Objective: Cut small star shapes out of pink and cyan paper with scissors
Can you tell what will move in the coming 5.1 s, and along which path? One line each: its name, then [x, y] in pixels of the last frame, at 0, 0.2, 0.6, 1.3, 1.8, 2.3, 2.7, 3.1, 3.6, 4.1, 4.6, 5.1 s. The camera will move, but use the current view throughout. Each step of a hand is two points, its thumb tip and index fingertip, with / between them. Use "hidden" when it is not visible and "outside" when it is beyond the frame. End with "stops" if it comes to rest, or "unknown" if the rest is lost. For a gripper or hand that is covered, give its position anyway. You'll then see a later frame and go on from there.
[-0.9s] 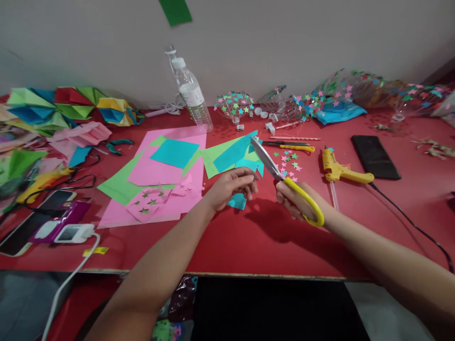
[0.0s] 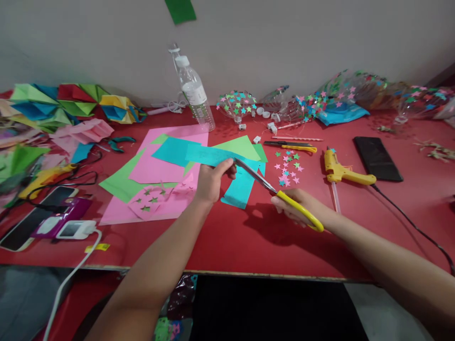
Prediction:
cyan paper strip: [214, 156] [212, 157] [215, 161] [215, 161] [215, 157] [214, 155] [214, 156] [215, 156] [215, 156] [221, 164] stops
left hand: [232, 160]/[233, 168] [231, 160]/[233, 168] [233, 159]/[237, 165] [233, 160]/[237, 166] [232, 159]/[235, 165] [233, 161]/[233, 170] [235, 163]/[233, 172] [236, 164]/[236, 173] [233, 162]/[234, 171] [236, 158]/[245, 169] stops

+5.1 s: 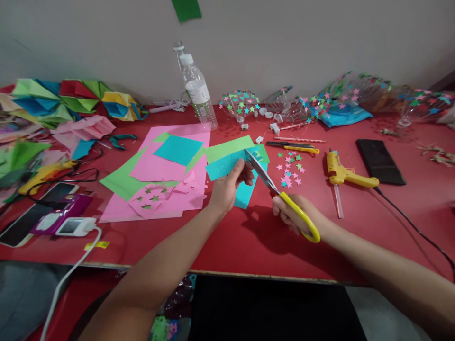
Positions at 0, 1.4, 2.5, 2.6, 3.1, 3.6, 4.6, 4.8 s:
yellow-handled scissors: [281, 194] [293, 178] [304, 173] [303, 173] [281, 193] [280, 197] stops
cyan paper strip: [227, 164] [238, 165] [279, 173] [279, 173] [233, 139] [228, 136] [239, 139] [240, 139]
left hand: [243, 158]/[251, 169] [247, 171]/[244, 183] [275, 197]/[271, 205] [274, 194]/[269, 202] [232, 158]/[226, 168] [229, 158]/[226, 167] [236, 161]/[234, 171] [235, 161]/[235, 171]
right hand: [268, 198]/[279, 214] [280, 179]/[284, 198] [278, 187]/[298, 208] [280, 183]/[293, 205] [268, 208]/[285, 212] [269, 211]/[290, 214] [269, 208]/[282, 218] [268, 207]/[283, 217]

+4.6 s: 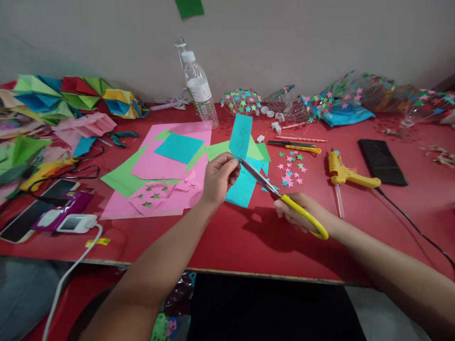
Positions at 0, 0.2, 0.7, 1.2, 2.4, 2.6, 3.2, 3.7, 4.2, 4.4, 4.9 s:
cyan paper strip: [240, 137] [241, 137] [241, 137] [240, 136] [241, 140] [241, 140] [224, 145] [224, 148] [226, 148] [227, 145] [243, 132]

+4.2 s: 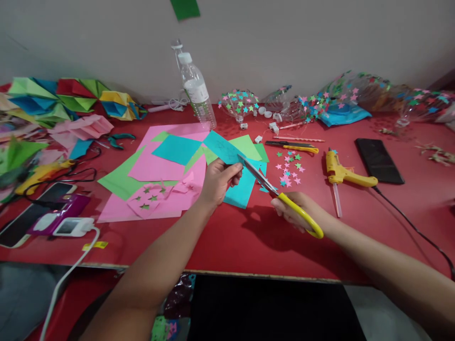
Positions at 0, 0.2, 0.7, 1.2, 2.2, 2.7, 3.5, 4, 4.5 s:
cyan paper strip: [223, 149] [225, 146] [241, 133] [252, 149] [256, 153] [257, 154] [259, 158] [259, 156] [258, 145]
left hand: [241, 164]/[238, 170] [239, 163]/[236, 168] [238, 159]/[238, 165] [230, 157]/[229, 164] [233, 160]/[233, 166] [234, 160]/[233, 167] [237, 162]/[237, 169] [238, 161]/[237, 169] [237, 162]/[235, 165]

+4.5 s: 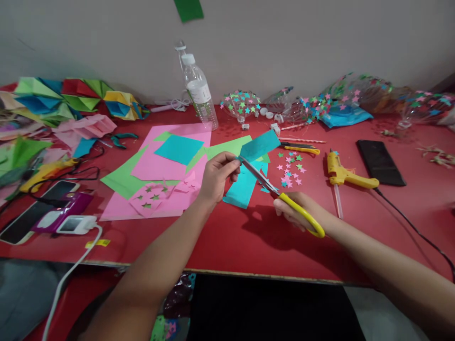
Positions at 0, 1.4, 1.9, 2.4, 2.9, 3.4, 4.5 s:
cyan paper strip: [259, 146] [254, 139] [252, 142] [249, 146] [246, 145] [256, 138] [239, 152]
left hand: [239, 162]/[236, 165] [244, 163]/[241, 167] [244, 163]/[240, 168] [242, 161]/[237, 166] [242, 163]/[235, 168] [246, 162]/[245, 165] [233, 155]/[233, 162]
right hand: [267, 203]/[282, 214] [266, 201]/[279, 218] [264, 202]/[279, 216] [264, 202]/[279, 217] [262, 204]/[279, 219] [270, 192]/[283, 210] [264, 209]/[284, 214]

